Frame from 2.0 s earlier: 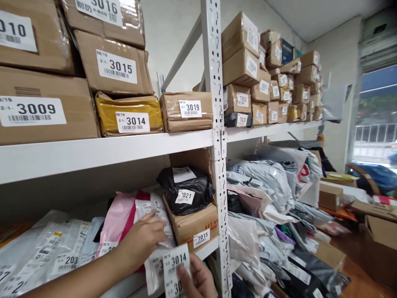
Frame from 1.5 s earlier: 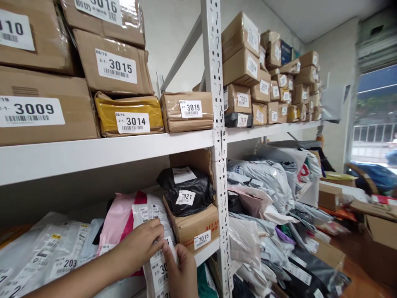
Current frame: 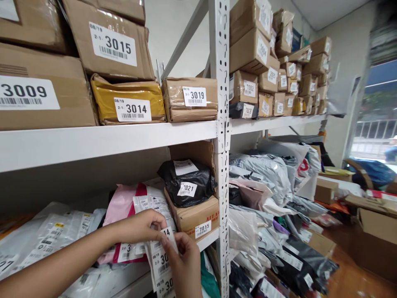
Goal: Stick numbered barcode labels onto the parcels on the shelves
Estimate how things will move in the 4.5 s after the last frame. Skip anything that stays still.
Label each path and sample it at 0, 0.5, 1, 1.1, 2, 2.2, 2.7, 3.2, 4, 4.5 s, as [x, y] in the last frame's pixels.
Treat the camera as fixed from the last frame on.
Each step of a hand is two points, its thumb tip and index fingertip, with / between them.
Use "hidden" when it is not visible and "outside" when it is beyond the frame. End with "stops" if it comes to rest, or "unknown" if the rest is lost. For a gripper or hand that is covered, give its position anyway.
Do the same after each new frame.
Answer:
barcode label strip, 2-2 series: [163, 268] [164, 267] [167, 267] [166, 267] [170, 275] [170, 274] [169, 278] [169, 279] [170, 277] [168, 280]
left hand: [165, 240]/[161, 238] [166, 247]/[164, 235] [173, 232]/[170, 231] [169, 243]/[170, 234] [173, 224]/[172, 225] [173, 223]/[174, 222] [171, 224]/[172, 227] [170, 237]/[171, 226] [169, 229]/[174, 228] [170, 241]/[171, 229]
right hand: [164, 237]/[165, 245] [166, 242]/[168, 230] [172, 233]/[167, 237] [172, 232]/[168, 241] [171, 231]/[171, 244] [171, 229]/[173, 245] [170, 229]/[176, 246] [172, 231]/[173, 247] [173, 234]/[177, 249] [169, 235]/[172, 249]

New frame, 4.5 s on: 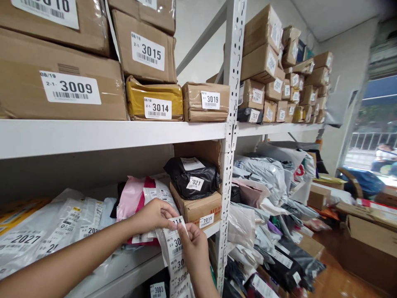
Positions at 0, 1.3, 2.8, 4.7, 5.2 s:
barcode label strip, 2-2 series: [177, 262] [186, 278] [159, 290] outside outside
barcode label 3014: [175, 223] [193, 247] hidden hidden hidden
left hand: [178, 229]/[178, 220] [185, 257]/[169, 279] [145, 288]/[150, 247] outside [217, 289]/[200, 268]
right hand: [179, 222]/[180, 236] [209, 243]/[207, 244] [161, 247]/[168, 221] outside outside

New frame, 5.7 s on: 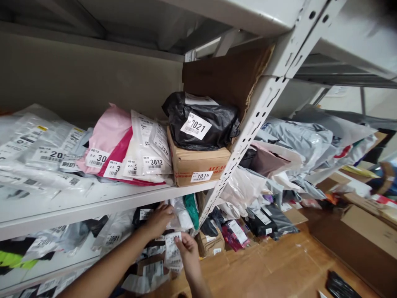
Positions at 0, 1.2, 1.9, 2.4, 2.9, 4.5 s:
barcode label strip, 2-2 series: [172, 255] [168, 244] [185, 264] [177, 255] [179, 256] [186, 245]
left hand: [166, 219]/[175, 220] [169, 213]/[169, 213] [179, 228]/[182, 231] [188, 223]/[186, 221] [185, 222]/[183, 218] [187, 208]/[185, 204]

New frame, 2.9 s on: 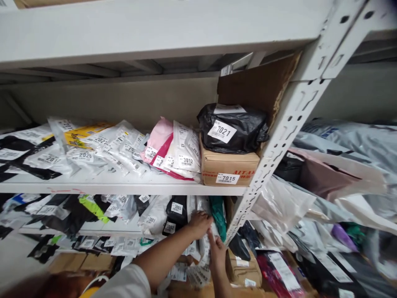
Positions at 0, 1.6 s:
barcode label strip, 2-2 series: [202, 258] [210, 249]
left hand: [210, 227]/[209, 223] [214, 214]/[213, 209]

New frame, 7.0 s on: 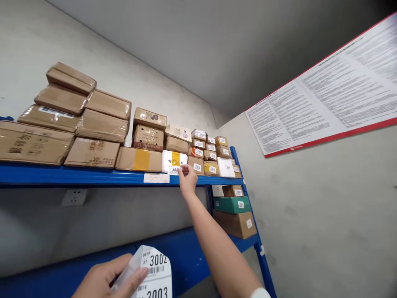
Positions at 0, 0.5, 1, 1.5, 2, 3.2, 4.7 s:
barcode label strip, 3-1 series: hidden [168, 226] [176, 216] [168, 213] [169, 207] [168, 217] [150, 204]
barcode label 3002: hidden [166, 203] [173, 189] [168, 187] [178, 144] [179, 147] [179, 147]
barcode label 3003: hidden [168, 218] [175, 200] [169, 199] [172, 179] [165, 187] [183, 133]
barcode label 3004: hidden [176, 230] [178, 212] [170, 211] [172, 190] [166, 198] [153, 188]
barcode label 3005: hidden hidden [179, 225] [169, 223] [171, 199] [167, 210] [151, 200]
barcode label 3006: hidden hidden [181, 235] [175, 222] [170, 211] [168, 224] [149, 213]
barcode label 3007: hidden hidden hidden hidden [169, 223] [170, 236] hidden
right hand: [179, 170]/[180, 169] [176, 167]/[177, 165] [173, 190]/[175, 186] [173, 185]/[171, 184] [182, 143]/[182, 141] [165, 188]/[167, 184] [184, 133]/[185, 130]

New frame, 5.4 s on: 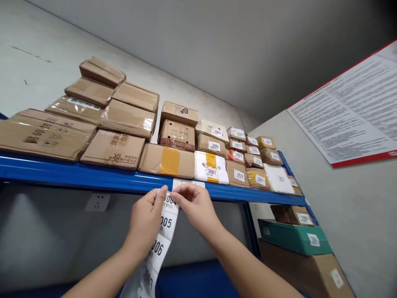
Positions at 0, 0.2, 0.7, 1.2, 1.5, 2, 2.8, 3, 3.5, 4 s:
barcode label strip, 3-1 series: [156, 247] [153, 248] [126, 265] [136, 266] [162, 234] [137, 245] [141, 237] [145, 231] [126, 219] [120, 251]
barcode label 3004: [170, 201] [162, 183] [172, 162] stops
barcode label 3005: [165, 223] [160, 201] [141, 188] [156, 188] [171, 155] [177, 137] stops
barcode label 3006: [157, 248] [156, 226] [131, 210] [146, 211] [162, 185] [149, 185] [149, 171] [168, 136] [182, 112] [178, 110]
barcode label 3007: [148, 279] [152, 258] [133, 237] [145, 238] [164, 206] [149, 208] [151, 190] [156, 174] [139, 183] [134, 183]
left hand: [167, 187]/[162, 209] [173, 193]/[167, 192] [144, 195]/[148, 194] [154, 184]/[153, 193] [169, 189]/[163, 194] [152, 187]/[148, 197] [158, 170]/[152, 180] [158, 180]/[155, 182] [138, 187]/[139, 189] [129, 184]/[136, 196]
right hand: [169, 194]/[173, 196] [167, 177]/[166, 180] [177, 160]/[178, 155] [154, 187]/[161, 186] [177, 150]/[177, 150] [179, 137]/[180, 133] [157, 168]/[158, 169] [176, 130]/[174, 132] [184, 112]/[186, 103] [134, 181]/[135, 180]

